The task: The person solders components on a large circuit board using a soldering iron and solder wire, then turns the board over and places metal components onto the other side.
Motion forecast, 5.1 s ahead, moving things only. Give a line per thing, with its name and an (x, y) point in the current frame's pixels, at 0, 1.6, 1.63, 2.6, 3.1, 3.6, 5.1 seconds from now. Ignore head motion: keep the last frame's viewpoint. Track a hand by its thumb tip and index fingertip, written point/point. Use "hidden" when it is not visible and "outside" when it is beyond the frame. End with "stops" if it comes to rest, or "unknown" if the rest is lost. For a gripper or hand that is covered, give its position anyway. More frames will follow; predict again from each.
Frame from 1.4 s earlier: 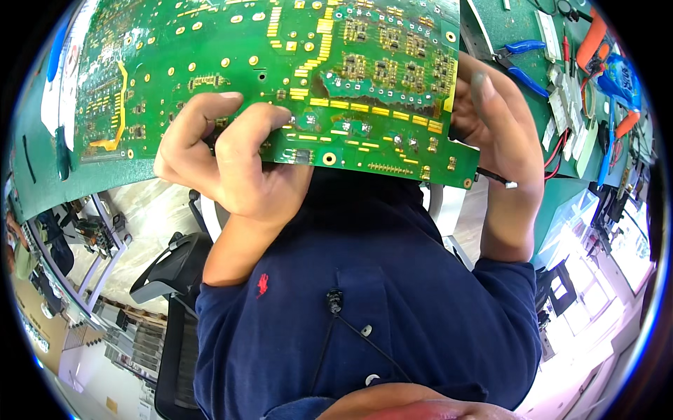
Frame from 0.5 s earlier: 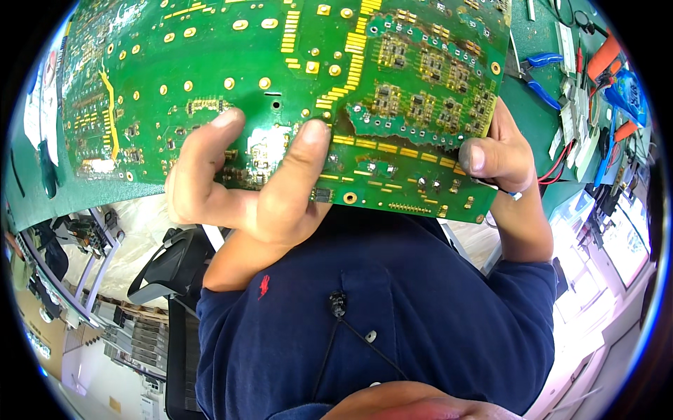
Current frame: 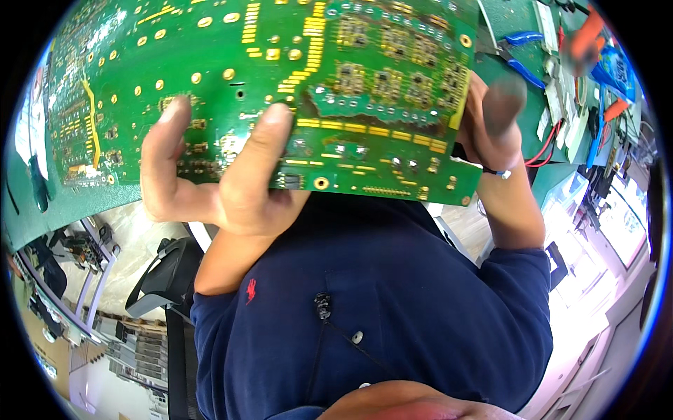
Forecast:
large green circuit board: (226, 79) (233, 8) stops
silver solder wire: hidden (25, 220) (25, 220) (24, 163) hidden hidden (320, 26)
left hand: (327, 115)/(284, 94) (273, 171)/(183, 160) (212, 174)/(120, 173) (42, 173)/(38, 166) unknown

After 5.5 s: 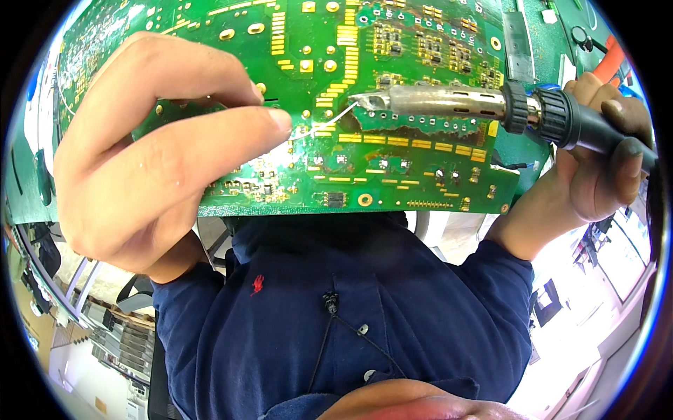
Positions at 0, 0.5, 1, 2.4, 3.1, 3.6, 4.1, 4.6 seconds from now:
soldering iron with dark handle: (534, 112) (539, 102) (537, 104) (542, 97) (555, 90) (551, 81) stops
silver solder wire: (291, 136) (294, 148) (283, 153) (240, 150) (251, 188) (306, 202) (325, 189) (325, 192)
left hand: (240, 159)/(260, 109) (259, 151)/(278, 101) (255, 148)/(273, 101) (228, 120)/(238, 87) (244, 147)/(257, 110) (275, 148)/(287, 117) (286, 144)/(299, 114) (290, 147)/(303, 118)
right hand: (634, 168)/(598, 85) (632, 150)/(599, 77) (633, 158)/(602, 83) (637, 142)/(598, 72) unknown

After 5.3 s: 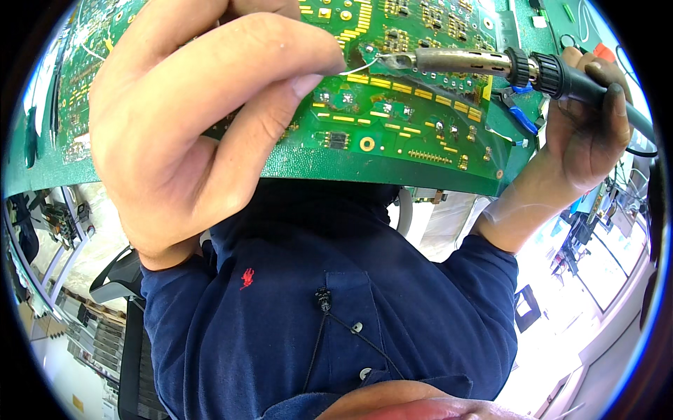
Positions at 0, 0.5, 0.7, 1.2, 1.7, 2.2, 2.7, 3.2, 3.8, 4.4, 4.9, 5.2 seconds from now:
soldering iron with dark handle: (534, 70) (536, 73) (536, 74) (538, 75) (549, 72) (541, 75) (542, 76) (544, 78) (546, 78) (547, 78) (541, 62) (543, 60)
silver solder wire: (343, 73) (345, 77) (345, 77) (308, 55) (346, 83) (356, 77) (357, 78) (347, 72) (349, 75) (364, 75) (353, 72) (354, 72)
left hand: (293, 79)/(314, 51) (293, 84)/(313, 52) (293, 84)/(314, 52) (259, 63)/(265, 21) (285, 88)/(314, 53) (300, 84)/(331, 51) (298, 85)/(329, 52) (291, 76)/(317, 42) (288, 79)/(314, 49) (299, 80)/(331, 47) (300, 74)/(329, 43) (297, 66)/(326, 45)
right hand: (622, 114)/(588, 58) (621, 117)/(591, 65) (620, 119)/(591, 68) (622, 119)/(591, 65) (628, 118)/(600, 69) (623, 114)/(594, 64) (623, 115)/(594, 68) (623, 113)/(593, 64) (625, 108)/(594, 59) (628, 105)/(598, 58) (625, 96)/(597, 55) (626, 92)/(598, 52)

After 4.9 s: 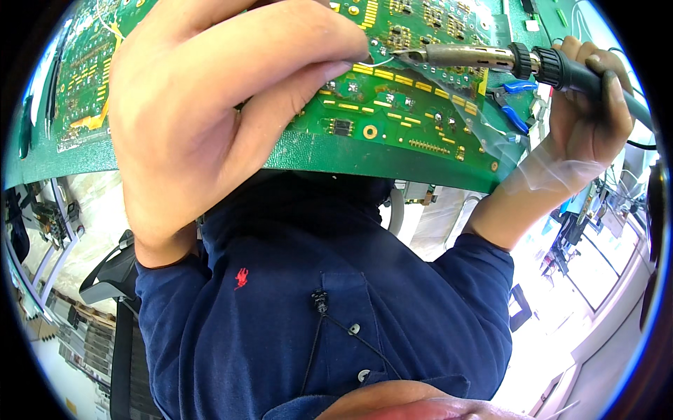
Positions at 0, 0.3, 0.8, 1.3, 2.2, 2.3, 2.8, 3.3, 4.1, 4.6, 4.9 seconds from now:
soldering iron with dark handle: (534, 63) (535, 62) (548, 61) (537, 63) (533, 54) (533, 55) (534, 54) (535, 49) (540, 54) (536, 48) (535, 48)
silver solder wire: (360, 64) (361, 64) (360, 69) (375, 71) (374, 65) (374, 66) (375, 65) (367, 61) (377, 64) (359, 50) (357, 50)
left hand: (307, 64)/(339, 35) (304, 56)/(336, 36) (299, 67)/(329, 38) (317, 70)/(350, 38) (330, 55)/(363, 36) (330, 57)/(361, 39) (333, 54)/(365, 36) (319, 54)/(354, 34) (327, 54)/(362, 35) (313, 46)/(336, 21) (313, 46)/(336, 22)
right hand: (615, 95)/(589, 57) (616, 91)/(590, 54) (612, 82)/(588, 55) (608, 81)/(581, 50) (616, 68)/(588, 50) unknown

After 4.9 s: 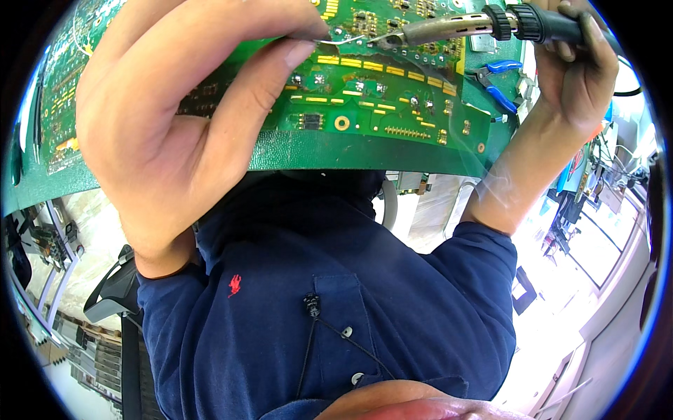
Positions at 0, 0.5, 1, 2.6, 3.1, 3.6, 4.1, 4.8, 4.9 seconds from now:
soldering iron with dark handle: (513, 22) (527, 29) (519, 33) (525, 40) (530, 51) (524, 35) (533, 41) (527, 43) (527, 43)
silver solder wire: (320, 42) (340, 57) (355, 64) (365, 60) (363, 57) (352, 51) (372, 52) (368, 61) (372, 63)
left hand: (276, 44)/(294, 16) (285, 56)/(311, 33) (300, 62)/(333, 39) (309, 56)/(343, 33) (311, 51)/(343, 28) (303, 48)/(327, 21) (294, 39)/(337, 20) (291, 53)/(341, 28) (295, 57)/(346, 31)

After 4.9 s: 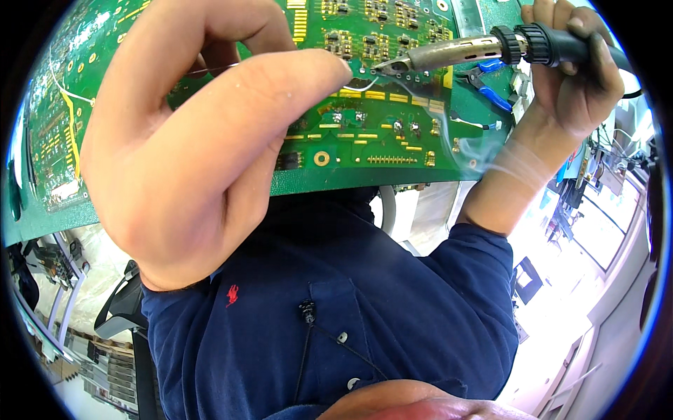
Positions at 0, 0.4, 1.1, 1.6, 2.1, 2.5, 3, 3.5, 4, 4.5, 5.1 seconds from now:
soldering iron with dark handle: (522, 44) (522, 41) (532, 53) (531, 52) (527, 43) (534, 55) (531, 51) (533, 55) (531, 53) (528, 46) (547, 50)
silver solder wire: (346, 87) (332, 79) (346, 81) (347, 78) (345, 75) (352, 78) (342, 74) (349, 78) (356, 76) (334, 67) (336, 66)
left hand: (266, 87)/(314, 57) (274, 75)/(310, 48) (274, 75)/(315, 52) (275, 73)/(316, 49) (275, 71)/(315, 47) (281, 69)/(323, 51) (277, 68)/(315, 49) (277, 77)/(323, 52) (279, 72)/(328, 52) (271, 63)/(303, 44) (270, 60)/(303, 41)

